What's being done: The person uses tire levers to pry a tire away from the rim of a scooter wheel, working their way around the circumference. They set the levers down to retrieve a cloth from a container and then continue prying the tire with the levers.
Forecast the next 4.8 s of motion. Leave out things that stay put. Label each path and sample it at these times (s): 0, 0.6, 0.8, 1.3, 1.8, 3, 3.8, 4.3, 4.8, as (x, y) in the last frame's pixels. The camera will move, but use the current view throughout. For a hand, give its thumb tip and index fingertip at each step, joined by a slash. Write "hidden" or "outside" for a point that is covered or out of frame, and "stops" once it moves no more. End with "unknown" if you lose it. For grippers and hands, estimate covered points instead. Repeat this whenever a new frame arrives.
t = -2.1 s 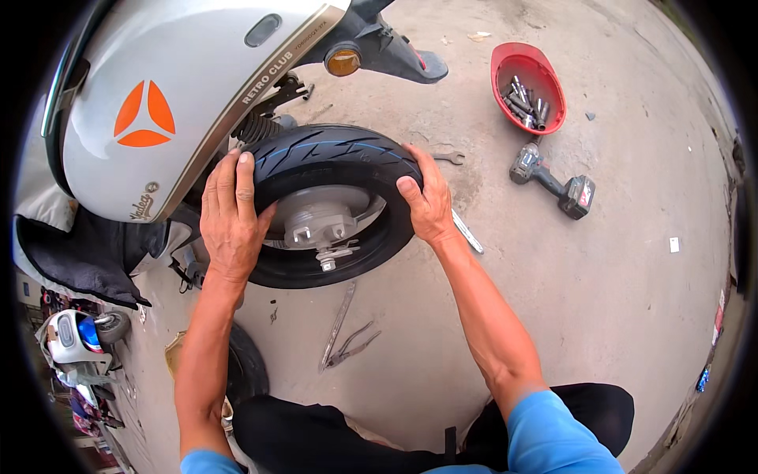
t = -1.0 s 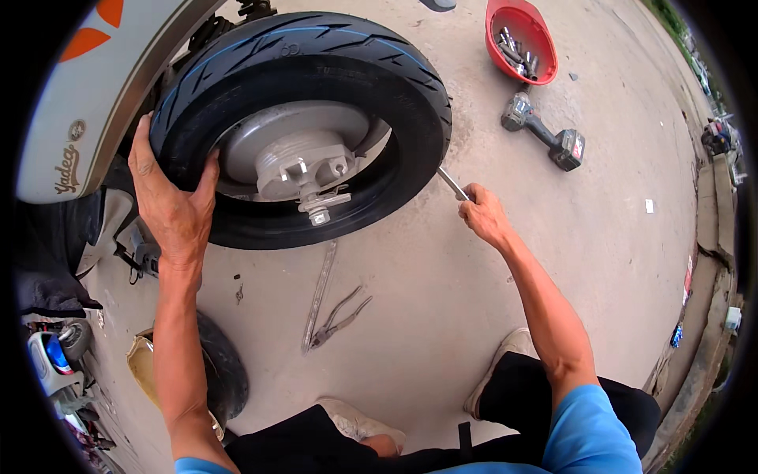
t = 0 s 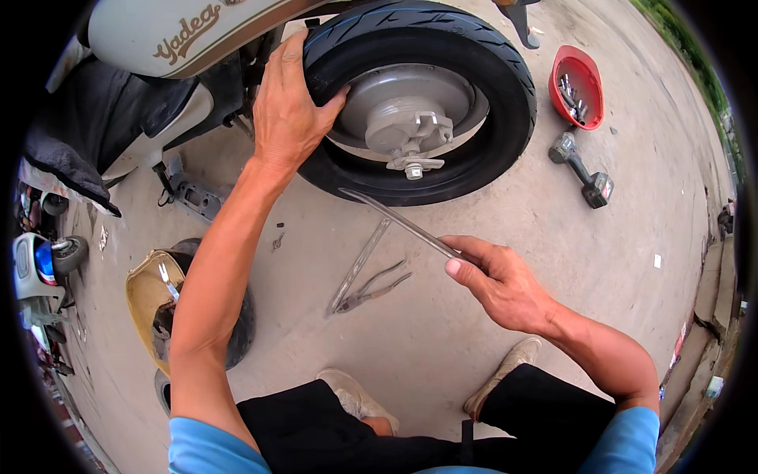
steel tire lever: (429, 239) (386, 196) (367, 207) (354, 220) (351, 222) (354, 186) (388, 197) (382, 187) (386, 179)
black tire with blue stripe: (412, 59) (415, 61) (414, 63) (401, 76) (401, 90) (409, 66) stops
left hand: (341, 85)/(307, 27) (338, 85)/(302, 31) (338, 87)/(303, 32) (329, 104)/(282, 58) (323, 110)/(281, 65) (324, 91)/(281, 61) (319, 104)/(278, 53) (261, 112)/(290, 96) (256, 111)/(287, 95)
right hand: (451, 269)/(446, 247) (397, 209)/(398, 199) (371, 225)/(361, 228) (349, 244)/(351, 240) (348, 245)/(352, 240) (365, 208)/(365, 224) (405, 223)/(393, 215) (397, 203)/(390, 189) (399, 190)/(391, 182)

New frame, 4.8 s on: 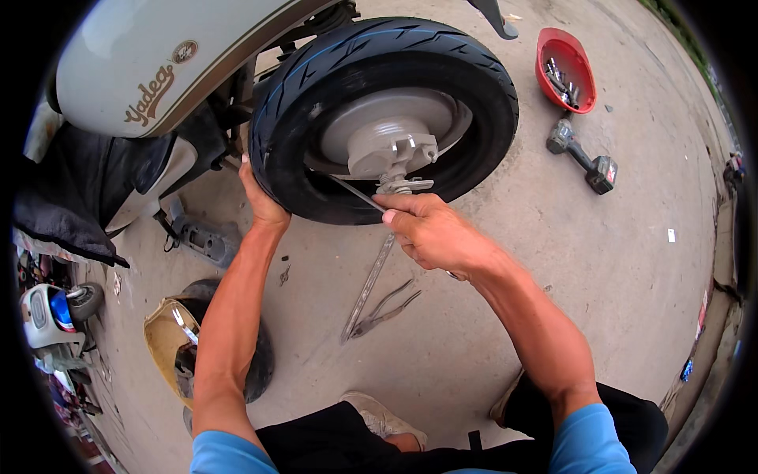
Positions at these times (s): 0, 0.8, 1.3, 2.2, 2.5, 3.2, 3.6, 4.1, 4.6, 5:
steel tire lever: (377, 206) (339, 239) (332, 241) (333, 225) (331, 232) (316, 243) (311, 241) (338, 229) (372, 229) (385, 236)
black tire with blue stripe: (379, 83) (380, 99) (385, 113) (381, 100) (379, 92) (381, 93) (386, 110) (385, 102) (380, 90) (379, 89)
left hand: (239, 155)/(268, 132) (246, 149)/(277, 137) (246, 140)/(276, 129) (251, 111)/(272, 109) (242, 87)/(268, 96) (242, 117)/(274, 109) (248, 132)/(275, 119) (241, 123)/(269, 114) (246, 116)/(274, 109) (240, 117)/(273, 115)
right hand: (391, 218)/(383, 208) (339, 272)/(349, 249) (330, 272)/(340, 252) (338, 252)/(336, 245) (334, 260)/(333, 259) (310, 256)/(296, 274) (297, 265)/(295, 275) (339, 251)/(347, 247) (395, 271)/(405, 270) (412, 270)/(406, 267)

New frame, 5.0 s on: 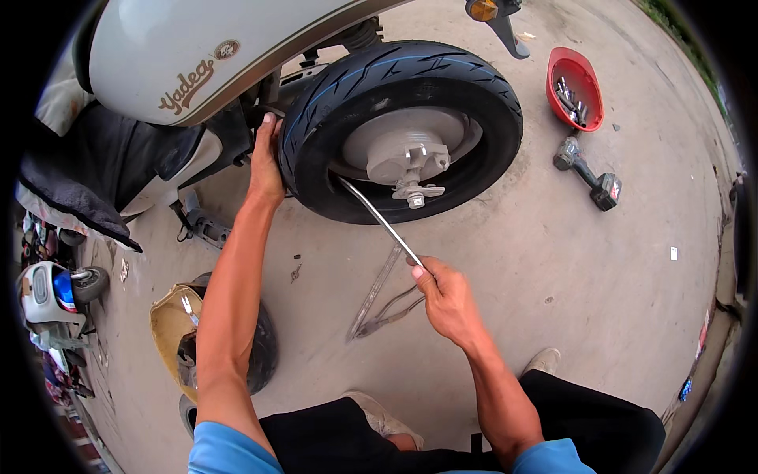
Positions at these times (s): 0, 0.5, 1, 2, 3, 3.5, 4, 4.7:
steel tire lever: (397, 237) (399, 209) (399, 197) (360, 230) (432, 253) (522, 270) (538, 272) (548, 295)
left hand: (268, 116)/(297, 118) (285, 156)/(304, 143) (287, 154)/(308, 144) (267, 129)/(297, 123) (276, 108)/(301, 108) (277, 98)/(282, 104) (254, 107)/(256, 107) (237, 114)/(233, 111)
right hand: (421, 270)/(414, 268) (438, 240)/(426, 214) (429, 215)/(420, 215) (366, 267)/(369, 242) (459, 275)/(445, 245) (537, 288)/(530, 273) (547, 295)/(545, 276) (559, 318)/(557, 299)

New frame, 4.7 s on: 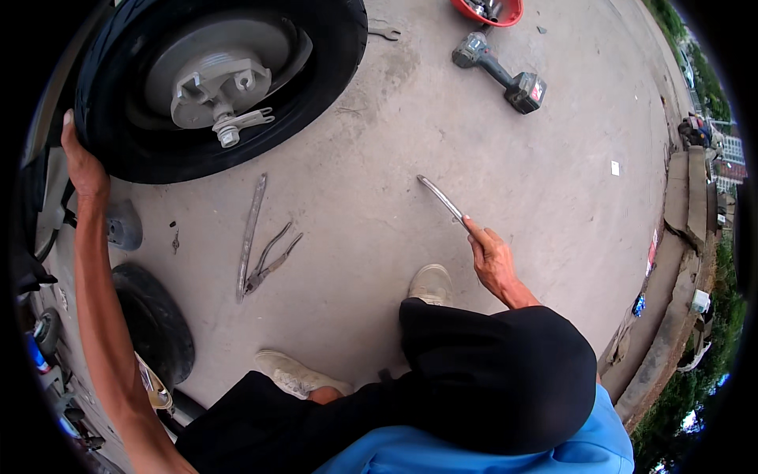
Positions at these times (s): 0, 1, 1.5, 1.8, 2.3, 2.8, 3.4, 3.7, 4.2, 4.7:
steel tire lever: (456, 213) (340, 180) (229, 180) (170, 131) (146, 145) (196, 177) (201, 202) (196, 201) (194, 186) (175, 211)
black tire with blue stripe: (225, 14) (215, 26) (225, 29) (233, 27) (233, 26) (216, 31) (213, 46) (217, 54) (205, 46) (212, 31)
left hand: (65, 122)/(72, 113) (92, 137)/(132, 116) (116, 135)/(148, 106) (123, 130)/(147, 105) (125, 130)/(147, 107) (94, 131)/(127, 99) (90, 112)/(125, 91) (85, 110)/(113, 95) (93, 75)/(122, 75) (81, 93)/(124, 75)
right hand: (473, 240)/(467, 218) (352, 206)/(360, 202) (269, 212)/(267, 191) (249, 171)/(219, 144) (207, 154)/(193, 152) (193, 197)/(211, 187) (193, 236)/(203, 240) (186, 232)/(197, 229) (187, 197)/(191, 193) (166, 242)/(183, 248)

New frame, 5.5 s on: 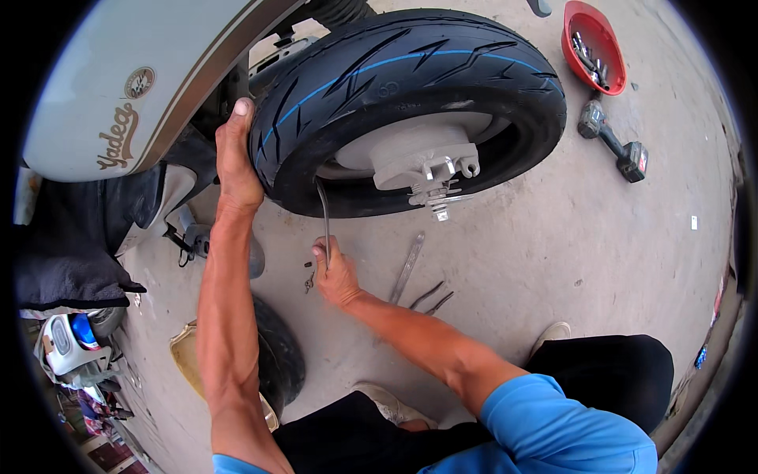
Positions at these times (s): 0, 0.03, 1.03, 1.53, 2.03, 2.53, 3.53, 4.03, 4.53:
steel tire lever: (327, 229) (331, 230) (420, 219) (421, 220) (483, 230) (407, 213) (360, 214) (409, 232) (367, 255)
black tire with blue stripe: (405, 102) (404, 102) (399, 92) (398, 91) (404, 80) (405, 74) (406, 73) (403, 78) (402, 92)
left hand: (232, 106)/(269, 101) (233, 106)/(269, 101) (242, 108)/(295, 104) (253, 104)/(294, 105) (253, 165)/(288, 145) (272, 167)/(293, 141) (270, 167)/(289, 140) (257, 167)/(280, 142) (243, 144)/(282, 128)
right hand: (314, 249)/(320, 245) (321, 248)/(326, 244) (458, 256)/(460, 254) (446, 249)/(455, 254) (560, 255)/(565, 263) (464, 260)/(454, 263) (451, 251)/(432, 255) (429, 277)/(438, 256) (358, 281)/(368, 302)

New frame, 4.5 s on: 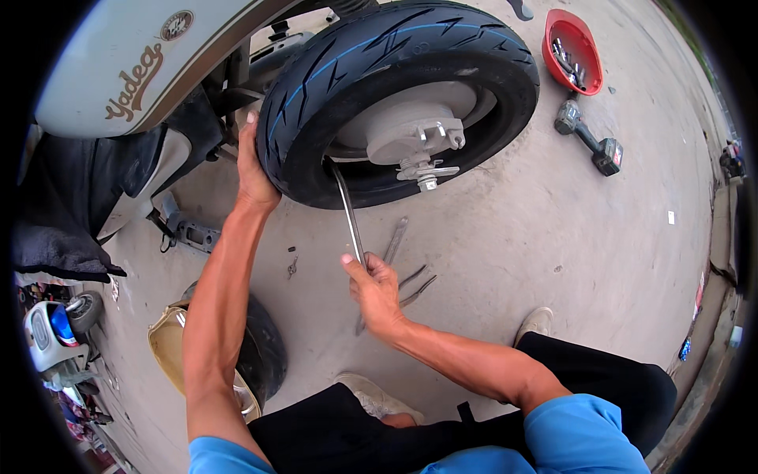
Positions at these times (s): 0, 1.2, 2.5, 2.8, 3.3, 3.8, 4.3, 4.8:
steel tire lever: (354, 232) (347, 215) (330, 212) (377, 211) (402, 189) (411, 186) (409, 188) (426, 169)
left hand: (243, 116)/(280, 106) (261, 75)/(290, 95) (268, 87)/(282, 89) (259, 92)/(287, 99) (258, 72)/(296, 78) (260, 58)/(300, 69) (255, 141)/(288, 125) (253, 133)/(285, 119)
right hand: (346, 257)/(355, 280) (344, 233)/(343, 254) (308, 229)/(315, 246) (380, 229)/(390, 227) (435, 218)/(446, 225) (434, 212)/(442, 216) (433, 209)/(447, 213) (458, 195)/(469, 195)

